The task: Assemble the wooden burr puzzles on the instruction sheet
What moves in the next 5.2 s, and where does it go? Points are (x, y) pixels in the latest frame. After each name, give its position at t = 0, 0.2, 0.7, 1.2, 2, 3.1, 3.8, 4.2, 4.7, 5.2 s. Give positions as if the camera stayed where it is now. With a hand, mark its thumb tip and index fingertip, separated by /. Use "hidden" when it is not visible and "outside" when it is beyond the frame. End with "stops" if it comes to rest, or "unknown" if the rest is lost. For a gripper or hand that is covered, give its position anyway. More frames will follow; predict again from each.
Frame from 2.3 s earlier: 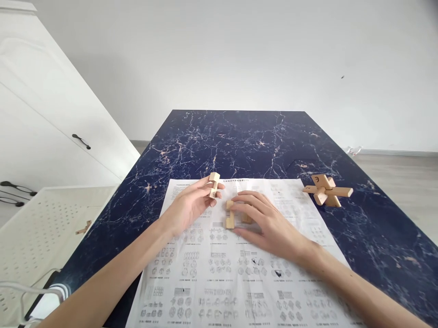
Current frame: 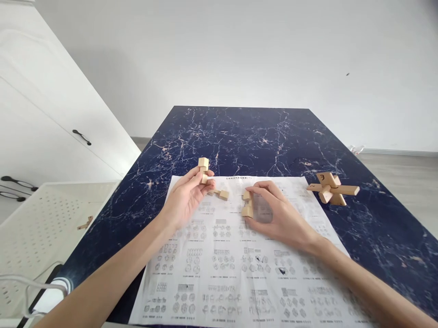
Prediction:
light wooden notched block marked 3: (220, 194) (220, 194) (247, 174) (240, 193) (238, 195) (231, 196) (236, 207) (236, 208) (236, 206) (220, 180)
light wooden notched block marked 1: (204, 170) (206, 172) (215, 177) (230, 194) (236, 203) (230, 204) (237, 213) (237, 213) (237, 213) (222, 188)
left hand: (208, 174)/(212, 174) (211, 176)/(215, 172) (220, 186)/(217, 164) (237, 203)/(236, 178) (244, 213)/(242, 189) (249, 219)/(238, 192) (253, 227)/(248, 209) (251, 228)/(246, 216) (254, 233)/(247, 200) (235, 199)/(221, 173)
right hand: (248, 216)/(246, 192) (236, 204)/(234, 189) (253, 181)/(253, 184) (250, 199)/(243, 195) (249, 197)/(252, 205) (254, 190)/(254, 193) (245, 207)/(243, 205) (245, 209)/(242, 207) (244, 206)/(242, 204) (239, 212)/(242, 187)

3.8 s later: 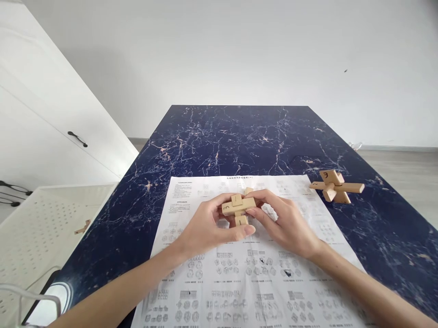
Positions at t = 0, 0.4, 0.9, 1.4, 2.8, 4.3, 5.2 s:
light wooden notched block marked 3: (238, 206) (238, 207) (237, 205) (220, 179) (239, 206) (304, 177) (304, 177)
light wooden notched block marked 1: (239, 212) (239, 213) (239, 213) (222, 187) (242, 209) (303, 176) (303, 176)
light wooden notched block: (248, 194) (248, 194) (248, 194) (248, 198) (245, 216) (304, 177) (304, 177)
left hand: (257, 227)/(251, 208) (255, 228)/(249, 216) (258, 234)/(249, 199) (236, 198)/(221, 172) (242, 225)/(248, 194) (233, 198)/(233, 196) (171, 225)/(163, 197)
right hand: (247, 206)/(245, 204) (247, 208)/(244, 207) (247, 206)/(244, 204) (241, 212)/(243, 186) (245, 217)/(233, 206) (277, 241)/(272, 253) (312, 278)/(299, 271)

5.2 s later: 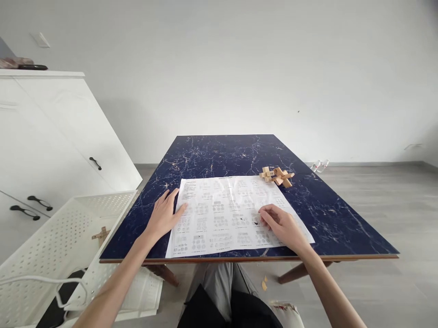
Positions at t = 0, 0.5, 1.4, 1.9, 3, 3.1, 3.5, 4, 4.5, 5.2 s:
brown slotted wooden slat marked 3: (282, 178) (282, 178) (282, 178) (282, 178) (243, 211) (237, 219) (230, 204) (223, 192) stops
brown slotted wooden slat marked 1: (283, 177) (283, 177) (283, 177) (283, 177) (251, 213) (245, 218) (237, 204) (221, 184) (224, 185) (228, 188)
brown slotted wooden slat marked 2: (280, 179) (280, 179) (280, 179) (280, 179) (250, 209) (245, 216) (237, 202) (223, 186) (226, 187) (217, 186)
left hand: (186, 204)/(180, 189) (185, 205)/(183, 191) (181, 206)/(183, 202) (179, 204)/(181, 204) (239, 244)/(228, 191) (255, 255)/(242, 188) (245, 223)/(243, 188) (228, 205)/(228, 178) (233, 204)/(228, 181) (230, 203)/(223, 178)
right hand: (260, 210)/(260, 217) (261, 211)/(261, 216) (261, 212)/(260, 216) (260, 212)/(259, 216) (257, 204)/(265, 222) (249, 209)/(261, 229) (242, 194)/(255, 210) (228, 185)/(230, 193) (231, 185)/(230, 190) (227, 193)/(227, 194)

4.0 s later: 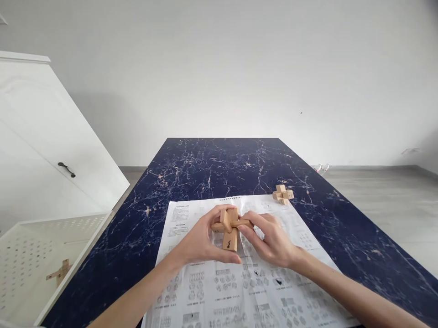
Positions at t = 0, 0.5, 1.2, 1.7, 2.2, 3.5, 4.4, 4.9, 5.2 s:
brown slotted wooden slat marked 3: (231, 233) (234, 235) (231, 235) (218, 220) (228, 235) (234, 248) (237, 249) (217, 230) (215, 230)
brown slotted wooden slat marked 1: (228, 221) (231, 220) (236, 222) (239, 203) (233, 211) (233, 211) (233, 211) (233, 211) (233, 216)
brown slotted wooden slat marked 2: (231, 225) (234, 222) (221, 223) (214, 208) (227, 222) (235, 220) (245, 200) (237, 210) (236, 211)
left hand: (242, 266)/(238, 210) (248, 258)/(236, 213) (243, 258)/(230, 209) (231, 222)/(214, 199) (241, 250)/(229, 209) (251, 277)/(243, 218) (241, 229)/(233, 225) (221, 220)/(217, 213) (219, 219)/(217, 211)
right hand: (240, 227)/(242, 236) (243, 222)/(241, 229) (236, 232)/(235, 232) (244, 211)/(245, 210) (243, 219)/(237, 217) (244, 218)/(244, 221) (253, 202)/(257, 208) (246, 209)/(244, 212) (245, 211)/(242, 214)

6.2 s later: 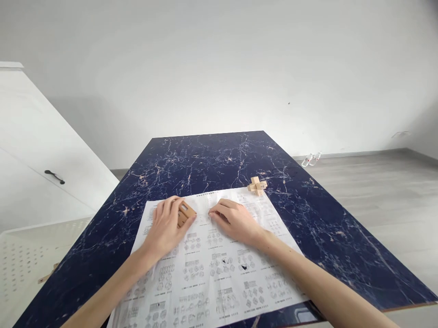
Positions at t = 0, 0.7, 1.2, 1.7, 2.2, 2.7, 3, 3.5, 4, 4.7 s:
light wooden notched block marked 3: (257, 187) (258, 186) (218, 198) (203, 212) (202, 217) (203, 218) (201, 216) (204, 215) stops
light wooden notched block marked 1: (257, 187) (258, 186) (218, 198) (203, 210) (202, 217) stops
light wooden notched block: (257, 187) (258, 186) (218, 198) (203, 212) (202, 217) (203, 218) (201, 216) (204, 215) stops
brown slotted wooden slat marked 3: (181, 220) (134, 217) (141, 223) stops
brown slotted wooden slat marked 1: (184, 216) (163, 215) (150, 214) stops
brown slotted wooden slat marked 2: (188, 210) (162, 206) (158, 206) stops
left hand: (194, 216)/(187, 201) (173, 207)/(164, 191) (202, 215)/(200, 196) (201, 219)/(201, 199) (201, 224)/(204, 204) (201, 224)/(206, 206) (194, 215)/(205, 205) (200, 221)/(203, 199) stops
right hand: (213, 213)/(209, 217) (261, 189)/(263, 184) (222, 194)/(225, 204) (202, 212)/(206, 220) (205, 220)/(209, 226) (205, 219)/(208, 229) (200, 222)/(205, 225) (202, 220)/(207, 230) (198, 220)/(199, 233) (196, 220)/(203, 229)

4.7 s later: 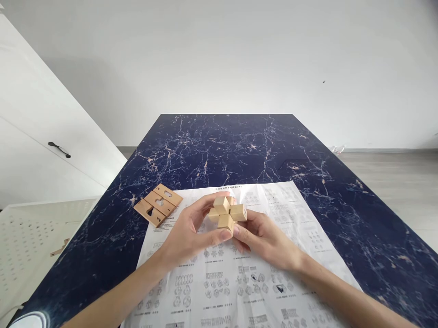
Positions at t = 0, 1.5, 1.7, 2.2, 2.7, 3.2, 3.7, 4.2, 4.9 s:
light wooden notched block marked 1: (224, 213) (226, 214) (224, 211) (227, 215) (228, 216) (228, 217) (224, 217) (220, 206) (223, 217)
left hand: (233, 232)/(230, 196) (237, 230)/(233, 198) (235, 224)/(228, 198) (237, 233)/(225, 203) (239, 234)/(229, 206) (239, 235)/(231, 206) (234, 230)/(230, 213) (220, 208)/(233, 204) (233, 227)/(223, 222)
right hand: (226, 227)/(228, 234) (230, 223)/(238, 246) (228, 219)/(231, 235) (236, 211)/(231, 213) (240, 212)/(243, 220) (239, 214)/(241, 220) (235, 219)/(235, 222) (231, 229)/(233, 223) (230, 226)/(231, 233)

